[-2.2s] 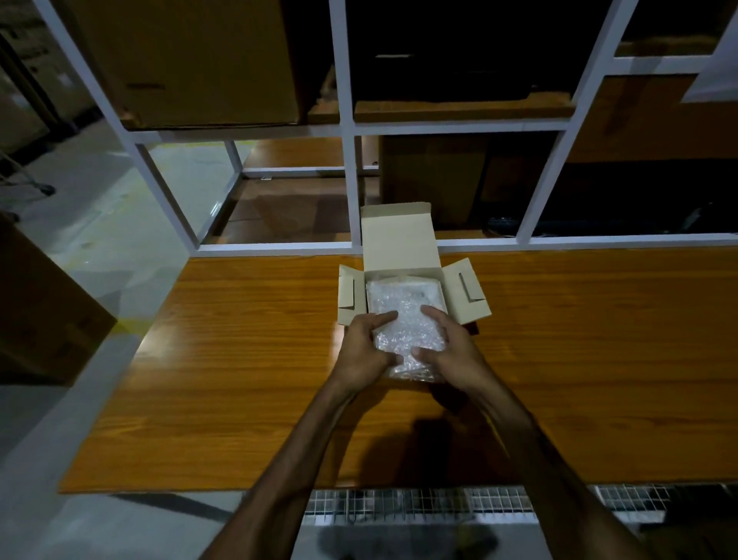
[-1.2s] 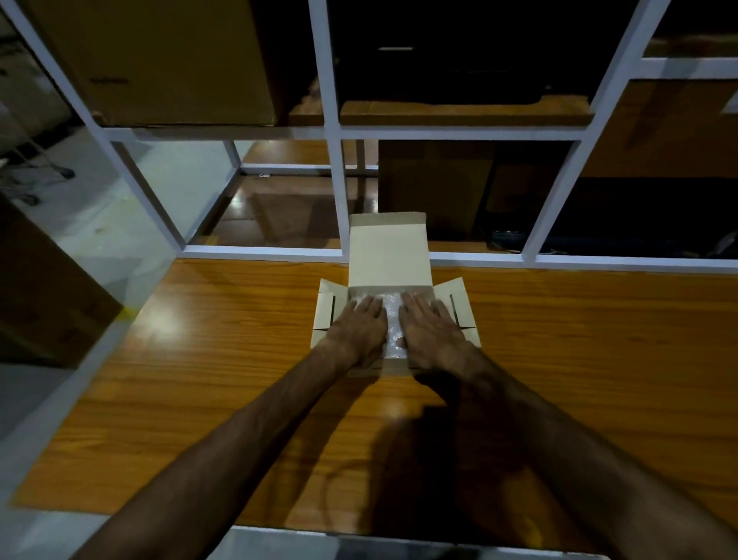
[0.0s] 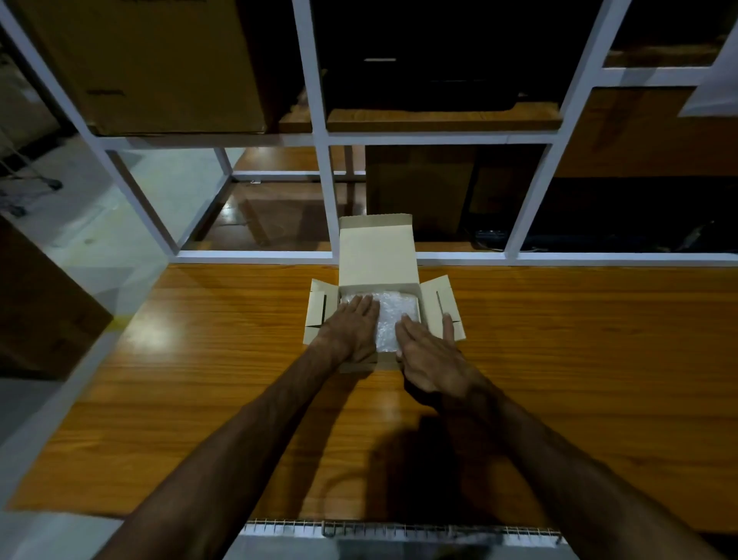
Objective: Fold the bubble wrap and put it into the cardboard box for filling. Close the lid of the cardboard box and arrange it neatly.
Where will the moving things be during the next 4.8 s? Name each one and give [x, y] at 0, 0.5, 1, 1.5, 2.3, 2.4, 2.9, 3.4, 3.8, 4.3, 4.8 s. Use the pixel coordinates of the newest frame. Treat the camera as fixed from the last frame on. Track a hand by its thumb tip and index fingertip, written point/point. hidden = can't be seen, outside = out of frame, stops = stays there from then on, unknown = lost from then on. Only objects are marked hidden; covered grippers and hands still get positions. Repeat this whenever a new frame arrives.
small beige cardboard box with white label: [381, 313] [380, 313] [381, 314] [377, 315] [382, 315] [382, 316] [381, 316] [383, 326] stops
left hand: [378, 345]/[375, 297] [377, 338]/[380, 297] [320, 322]/[303, 308] [346, 311]/[342, 304] [369, 329]/[355, 299] [371, 330]/[349, 286] [373, 324]/[345, 281] [358, 327]/[328, 298] [340, 349]/[334, 314] [346, 355]/[342, 325] [341, 349]/[343, 331]
right hand: [399, 355]/[398, 318] [448, 326]/[447, 305] [434, 315]/[431, 309] [396, 335]/[408, 305] [399, 317]/[413, 280] [399, 315]/[418, 268] [395, 304]/[413, 257] [426, 313]/[416, 294] [431, 316]/[420, 294] [408, 338]/[418, 303] [407, 344]/[414, 314]

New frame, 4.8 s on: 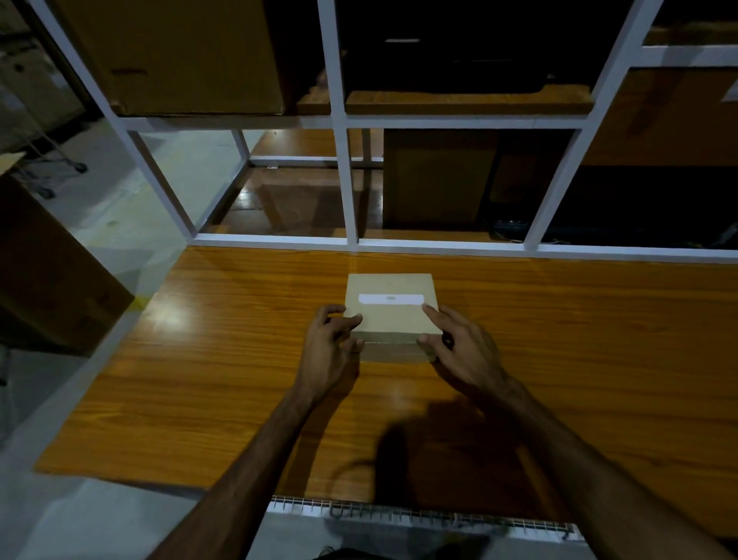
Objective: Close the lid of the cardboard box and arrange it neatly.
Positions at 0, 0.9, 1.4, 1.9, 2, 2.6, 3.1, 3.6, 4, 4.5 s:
small beige cardboard box with white label: [392, 315] [390, 317] [390, 317] [390, 317] [390, 317] [391, 316] [389, 317] [391, 308] [388, 314] [376, 281]
left hand: [354, 334]/[356, 317] [350, 339]/[353, 330] [352, 347]/[353, 341] [370, 371]/[370, 339] [373, 363]/[370, 335] [375, 367]/[373, 340] [382, 334]/[348, 324] [379, 322]/[361, 315] [374, 318]/[360, 313] [350, 294]/[343, 293]
right hand: [421, 332]/[428, 303] [406, 350]/[408, 317] [415, 346]/[419, 322] [407, 354]/[402, 333] [406, 351]/[402, 335] [408, 346]/[404, 338] [395, 336]/[430, 316] [401, 314]/[439, 303] [404, 313]/[433, 312] [394, 287]/[428, 278]

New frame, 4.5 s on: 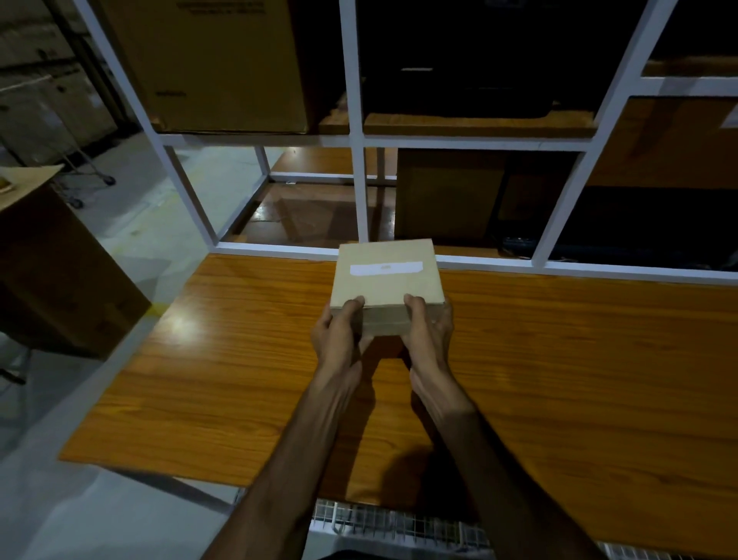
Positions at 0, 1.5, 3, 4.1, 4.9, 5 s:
small beige cardboard box with white label: [387, 288] [387, 266] [420, 247] [396, 263] [380, 257] [381, 255]
left hand: [363, 299]/[355, 298] [339, 269]/[347, 272] [373, 258]/[358, 261] [373, 274]/[349, 270] [404, 293]/[371, 267] [401, 290]/[367, 264]
right hand: [404, 293]/[437, 287] [437, 262]/[443, 242] [462, 256]/[478, 241] [432, 267]/[454, 259] [447, 244]/[440, 251] [465, 233]/[436, 247]

